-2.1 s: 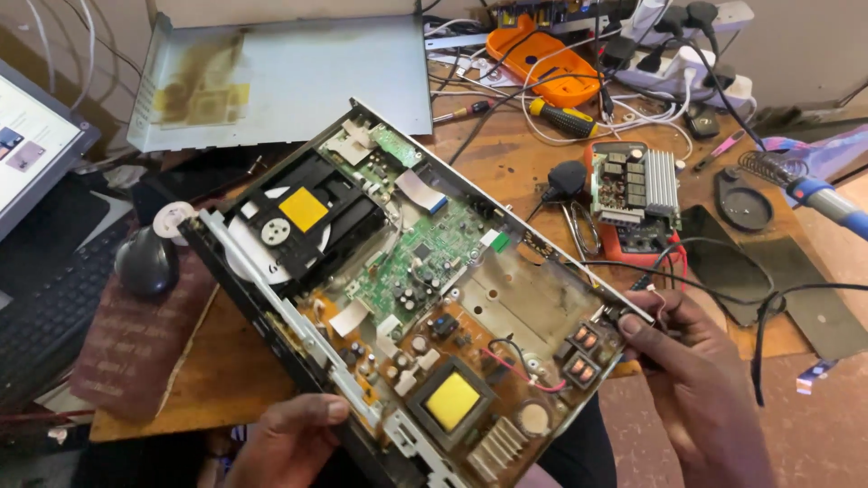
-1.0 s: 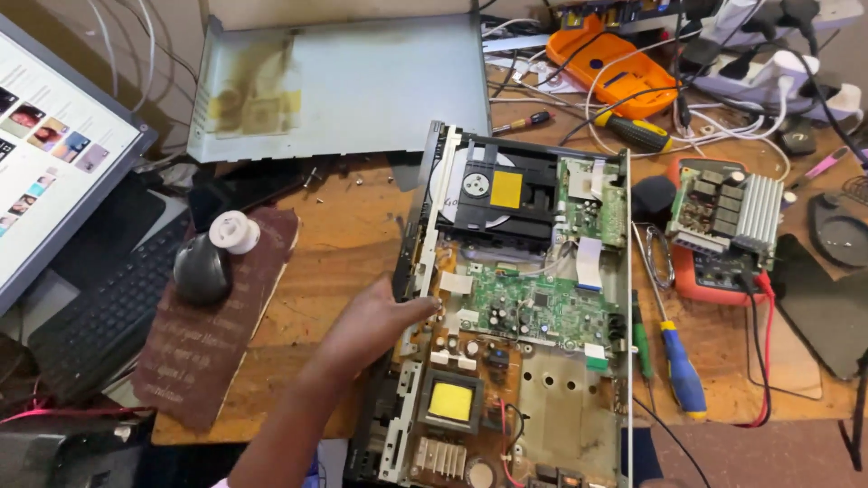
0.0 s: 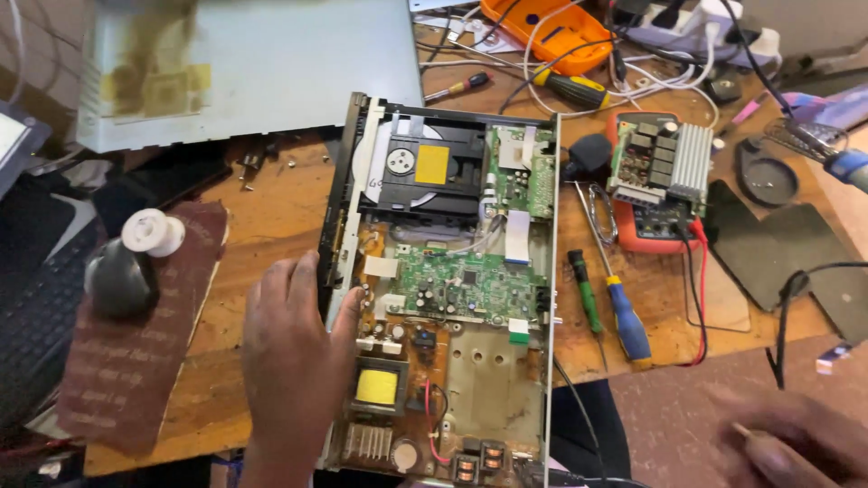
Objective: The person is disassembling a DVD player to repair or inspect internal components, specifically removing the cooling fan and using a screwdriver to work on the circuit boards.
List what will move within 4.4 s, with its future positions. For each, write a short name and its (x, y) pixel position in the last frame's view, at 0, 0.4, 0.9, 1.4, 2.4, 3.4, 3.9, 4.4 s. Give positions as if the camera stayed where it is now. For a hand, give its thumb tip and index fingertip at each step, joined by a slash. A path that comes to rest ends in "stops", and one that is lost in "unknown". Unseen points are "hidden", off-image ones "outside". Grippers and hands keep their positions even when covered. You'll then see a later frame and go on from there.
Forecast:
small black cooling fan: hidden hidden (516, 405) (528, 370) (532, 366) (520, 369) (518, 372) (520, 391)
left hand: (356, 293)/(313, 255) (525, 402)/(542, 373) (534, 411)/(529, 394) (513, 397)/(536, 357) (532, 395)/(534, 358) (507, 390)/(514, 365) (518, 404)/(508, 368) (501, 379)/(512, 369)
right hand: (759, 448)/(706, 404) (505, 450)/(490, 376) (625, 370)/(609, 340) (572, 398)/(556, 377) (542, 423)/(546, 352) (538, 439)/(548, 355) stops

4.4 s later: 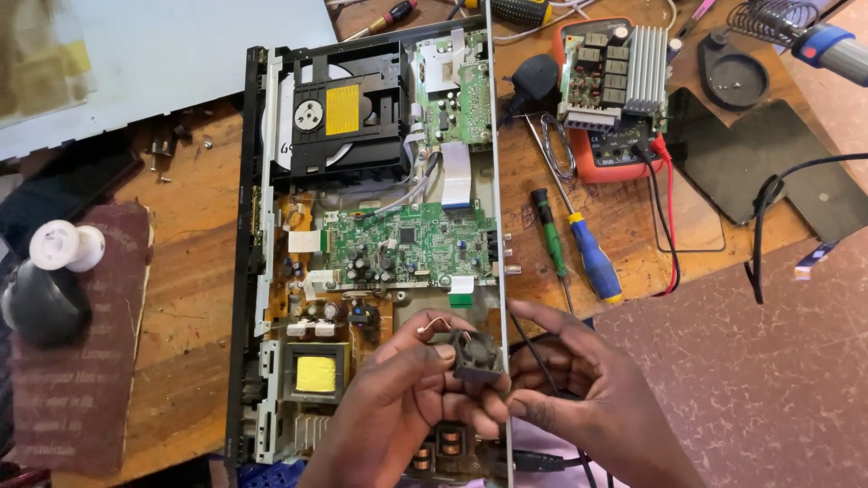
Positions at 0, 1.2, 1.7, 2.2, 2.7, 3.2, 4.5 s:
small black cooling fan: (476, 357) (472, 364) (483, 340) (489, 324) (491, 310) (493, 324) (491, 312)
left hand: (452, 348)/(468, 334) (446, 335)/(494, 334) (485, 330)/(482, 335) (489, 348)/(489, 335) (496, 333)/(484, 326) (489, 344)/(498, 293) (447, 331)/(462, 309)
right hand: (509, 399)/(512, 305) (515, 395)/(516, 302) (509, 396)/(517, 302) (505, 395)/(510, 306) (506, 369)/(505, 304) (514, 362)/(505, 301) (495, 328)/(491, 294)

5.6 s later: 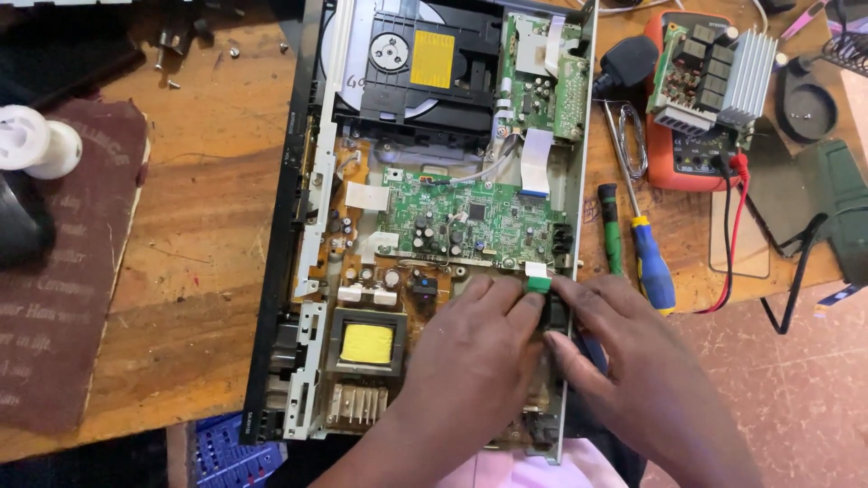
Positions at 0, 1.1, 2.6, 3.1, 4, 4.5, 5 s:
open DVD player chassis: (427, 217) (427, 217) (427, 217) (427, 217) (400, 183) (344, 150) (320, 144)
small black cooling fan: (555, 312) (551, 318) (554, 316) (531, 323) (459, 344) hidden hidden
blue and yellow screwdriver: (642, 232) (642, 232) (642, 232) (642, 232) (674, 241) hidden hidden
left hand: (543, 335)/(538, 305) (537, 341)/(544, 289) (535, 348)/(550, 288) (565, 330)/(553, 278) (507, 358)/(486, 298) (363, 387)/(344, 271) (311, 402)/(295, 276)
right hand: (551, 340)/(551, 276) (585, 333)/(573, 304) (576, 342)/(572, 299) (600, 348)/(572, 301) (698, 273)/(705, 219) unknown

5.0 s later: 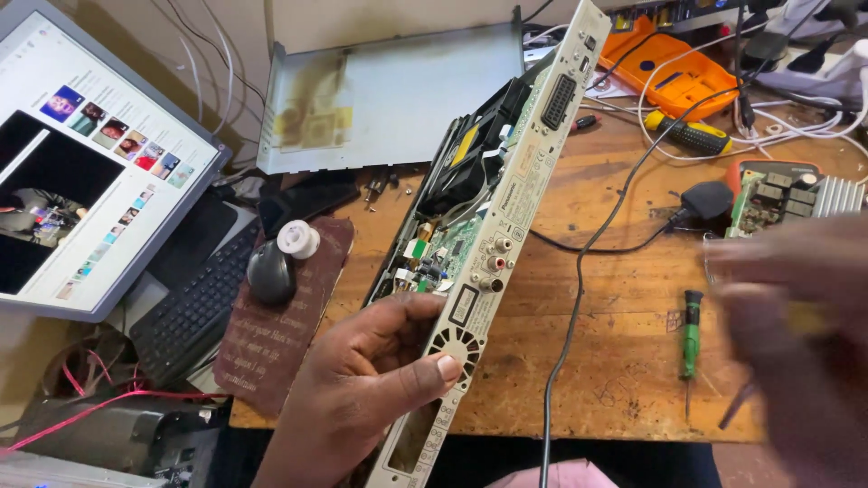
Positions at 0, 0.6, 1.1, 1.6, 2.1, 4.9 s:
open DVD player chassis: (468, 244) (458, 243) (447, 250) (452, 253) (444, 259) (528, 301)
blue and yellow screwdriver: hidden (539, 291) (532, 297) (548, 306) (554, 303) outside
left hand: (453, 366)/(450, 309) (396, 358)/(435, 304) (398, 357)/(436, 310) (404, 369)/(450, 312) (470, 387)/(471, 309) (410, 238)/(406, 247)
right hand: (646, 296)/(617, 245) (464, 299)/(474, 283) (459, 301)/(472, 284) (481, 307)/(495, 294) (490, 294)/(505, 292) outside

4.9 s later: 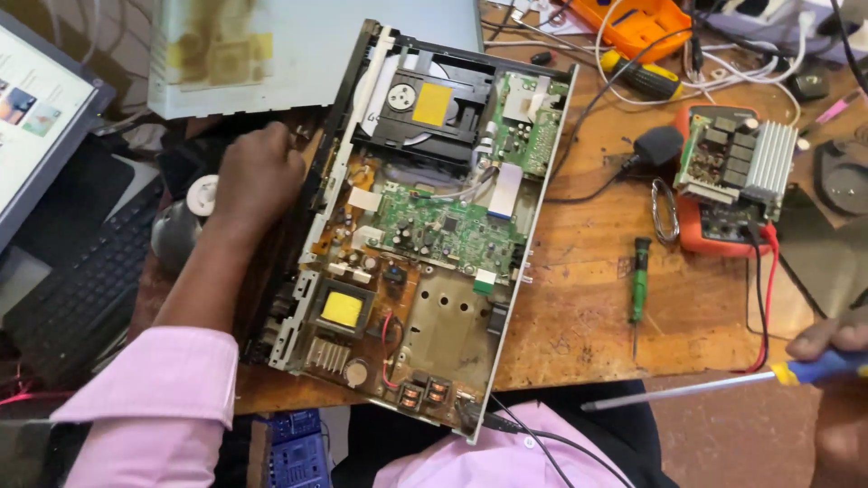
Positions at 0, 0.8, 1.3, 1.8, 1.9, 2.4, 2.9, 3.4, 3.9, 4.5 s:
blue and yellow screwdriver: (784, 373) (712, 393) (715, 398) (688, 406) (694, 400) (676, 372) (674, 365) (670, 369) (674, 368) (677, 356)
small metal screw: hidden (546, 346) (546, 362) (547, 364) (517, 348) (522, 314) stops
left hand: (290, 152)/(285, 162) (537, 354)/(533, 349) (536, 362)/(540, 359) (538, 369)/(542, 358) (511, 340)/(506, 336) (520, 335)/(500, 328) (515, 337)/(500, 333) (515, 336)/(503, 336) (516, 337)/(502, 319) (519, 319)/(505, 315)
right hand: outside/(840, 333) (789, 384)/(772, 351) (793, 384)/(778, 351) (730, 413)/(737, 373) (732, 409)/(741, 373) (711, 385)/(732, 361) (708, 377)/(725, 357) (725, 362)/(698, 360) (721, 372)/(716, 352) (725, 364)/(727, 327)

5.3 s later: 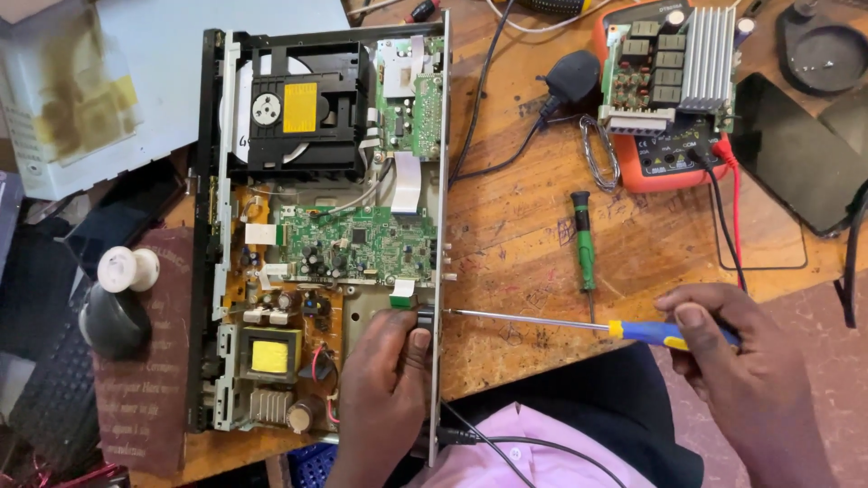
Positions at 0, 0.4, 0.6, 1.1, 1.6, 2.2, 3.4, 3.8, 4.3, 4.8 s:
small black cooling fan: (425, 321) (424, 319) (426, 319) (424, 320) (424, 320) (423, 319) (423, 322) (417, 322) (407, 325) (403, 329)
small metal screw: (446, 310) (448, 311) (449, 309) (444, 311) (446, 312) (447, 312) (444, 311) (451, 312) (466, 307) (480, 305)
left hand: (422, 334)/(420, 320) (421, 333)/(418, 319) (423, 331)/(419, 318) (421, 330)/(419, 319) (420, 332)/(420, 319) (431, 334)/(423, 324) (425, 339)/(419, 331) (413, 339)/(413, 326) (408, 332)/(407, 321) (406, 336)/(403, 328)
right hand: (679, 308)/(662, 313) (679, 319)/(675, 287) (678, 304)/(667, 293) (677, 306)/(675, 293) (671, 322)/(673, 289) (669, 328)/(674, 281) (666, 324)/(660, 304) (668, 321)/(664, 299) (677, 317)/(667, 299) (678, 320)/(669, 298)

